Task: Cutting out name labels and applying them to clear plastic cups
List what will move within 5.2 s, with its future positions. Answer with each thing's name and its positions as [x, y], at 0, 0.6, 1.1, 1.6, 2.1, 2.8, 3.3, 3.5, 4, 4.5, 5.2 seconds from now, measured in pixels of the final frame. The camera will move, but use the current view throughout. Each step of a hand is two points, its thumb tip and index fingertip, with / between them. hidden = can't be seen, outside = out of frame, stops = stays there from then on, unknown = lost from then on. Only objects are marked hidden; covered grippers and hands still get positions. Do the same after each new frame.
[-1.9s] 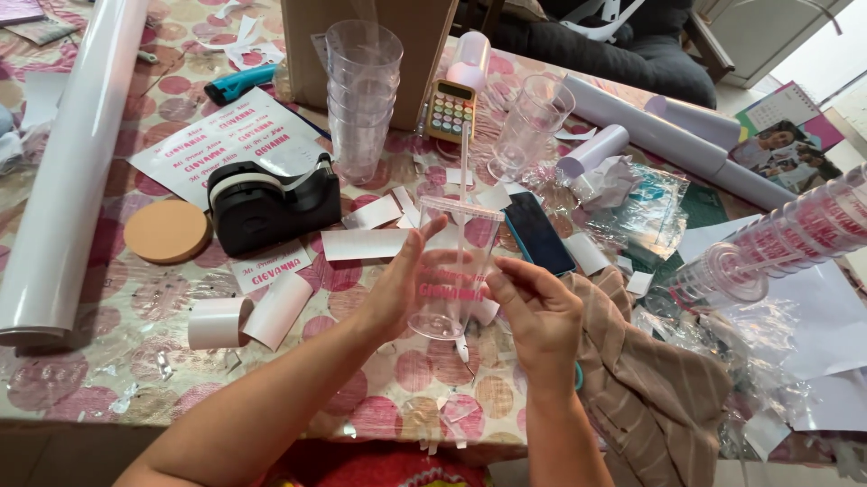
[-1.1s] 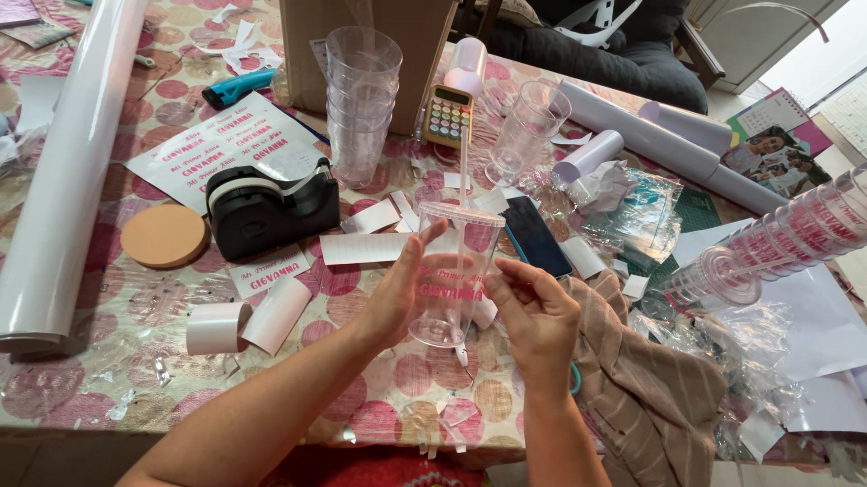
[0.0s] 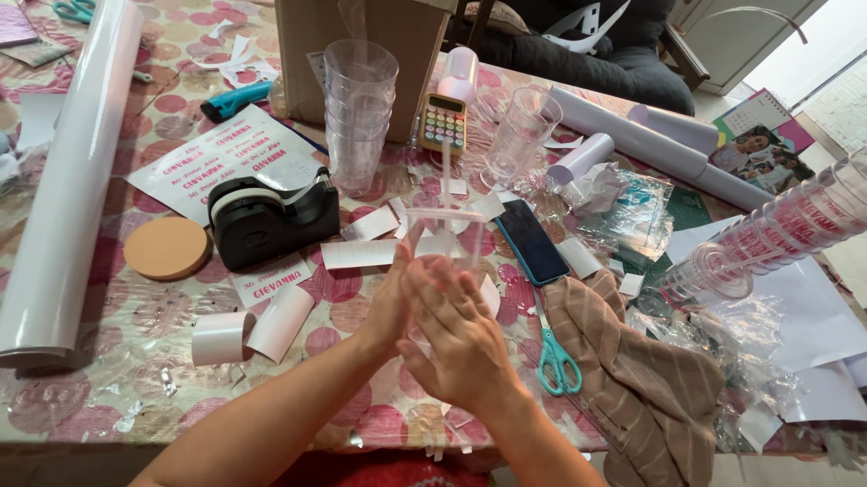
clear plastic cup with lid, straw and pink name label: [446, 257] [417, 248] [421, 254] [416, 241] [424, 254] [418, 248] [423, 259] [430, 259] [431, 256] [438, 263] [448, 280]
left hand: [403, 243]/[423, 218] [398, 267]/[379, 220] [407, 263]/[393, 223] [402, 259]/[386, 214] [408, 265]/[391, 230] [403, 250]/[392, 211] [400, 259]/[396, 223] [406, 263]/[404, 222] [418, 265]/[411, 224] [415, 260]/[407, 224] [440, 262]/[426, 230]
right hand: [405, 340]/[406, 289] [427, 270]/[451, 234] [443, 274]/[461, 240] [433, 286]/[445, 247] [447, 275]/[459, 236] [465, 243]/[470, 219] [472, 250]/[462, 221] [459, 264]/[443, 234] [477, 257]/[448, 241] [462, 268]/[458, 237] [473, 276]/[469, 270]

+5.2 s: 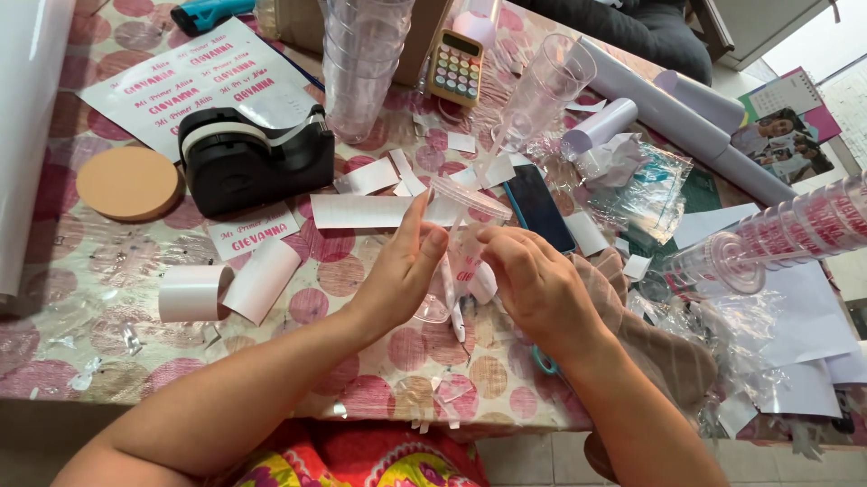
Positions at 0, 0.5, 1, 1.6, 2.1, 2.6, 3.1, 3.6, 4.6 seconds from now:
clear plastic cup with lid, straw and pink name label: [455, 253] [454, 257] [455, 261] [457, 266] [464, 273] [468, 277] stops
strip of clear transfer tape: [469, 257] [468, 257] [471, 259] [472, 262] [481, 270] [490, 275] [496, 276] [497, 279] [503, 289]
left hand: [449, 233]/[434, 192] [453, 240]/[434, 195] [454, 245]/[437, 199] [454, 241]/[440, 202] [450, 239]/[453, 212] [446, 239]/[459, 217] [440, 239]/[458, 222] [440, 236]/[462, 225] [435, 233]/[468, 226]
right hand: [485, 252]/[483, 245] [494, 254]/[485, 253] [495, 262]/[486, 254] [496, 257]/[490, 250] [499, 271]/[493, 265] [507, 282]/[497, 281] [513, 287]/[500, 289] [513, 294]/[502, 295] [501, 312]/[506, 304]

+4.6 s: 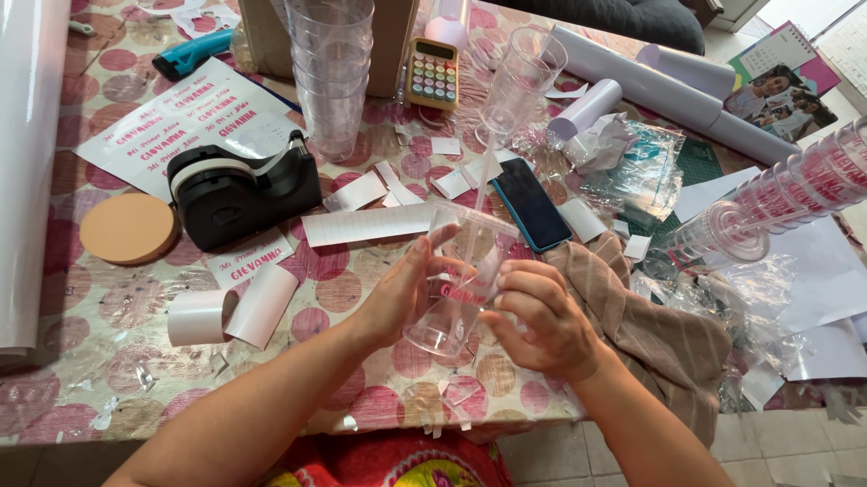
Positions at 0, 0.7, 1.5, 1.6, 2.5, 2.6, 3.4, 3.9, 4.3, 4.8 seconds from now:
clear plastic cup with lid, straw and pink name label: [457, 281] [455, 281] [455, 285] [454, 285] [448, 287] [447, 287] [437, 285] [436, 281] [445, 290] [445, 292]
strip of clear transfer tape: [488, 287] [475, 292] [480, 298] [481, 298] [486, 315] [487, 315] [483, 317] [487, 319] [495, 307] [483, 293]
left hand: [419, 239]/[453, 228] [440, 259]/[449, 229] [427, 254]/[458, 236] [424, 254]/[458, 236] [410, 255]/[464, 241] [409, 255]/[462, 242] [400, 247]/[466, 243] [398, 244]/[465, 240] [410, 254]/[469, 244] [404, 264]/[459, 240]
right hand: [489, 309]/[492, 302] [479, 323]/[457, 313] [490, 334]/[467, 324] [491, 337]/[468, 325] [477, 327]/[490, 337] [476, 326]/[492, 338] [465, 329]/[491, 347] [478, 329]/[497, 349] [482, 318]/[499, 315] [480, 301]/[494, 285]

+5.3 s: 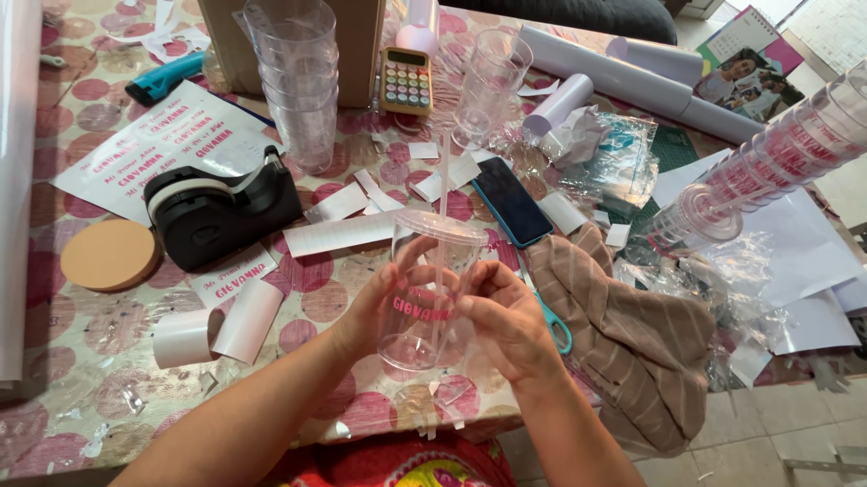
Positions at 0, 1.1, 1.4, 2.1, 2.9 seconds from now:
clear plastic cup with lid, straw and pink name label: [428, 292] [415, 280] [424, 283] [449, 295] [457, 290]
left hand: [385, 267]/[439, 239] [370, 248]/[438, 225] [376, 250]/[439, 226] [406, 252]/[444, 243] [419, 261]/[460, 261]
right hand: [460, 302]/[475, 280] [476, 296]/[482, 314] [498, 296]/[499, 310] [715, 395]/[706, 372] [584, 353]/[601, 284]

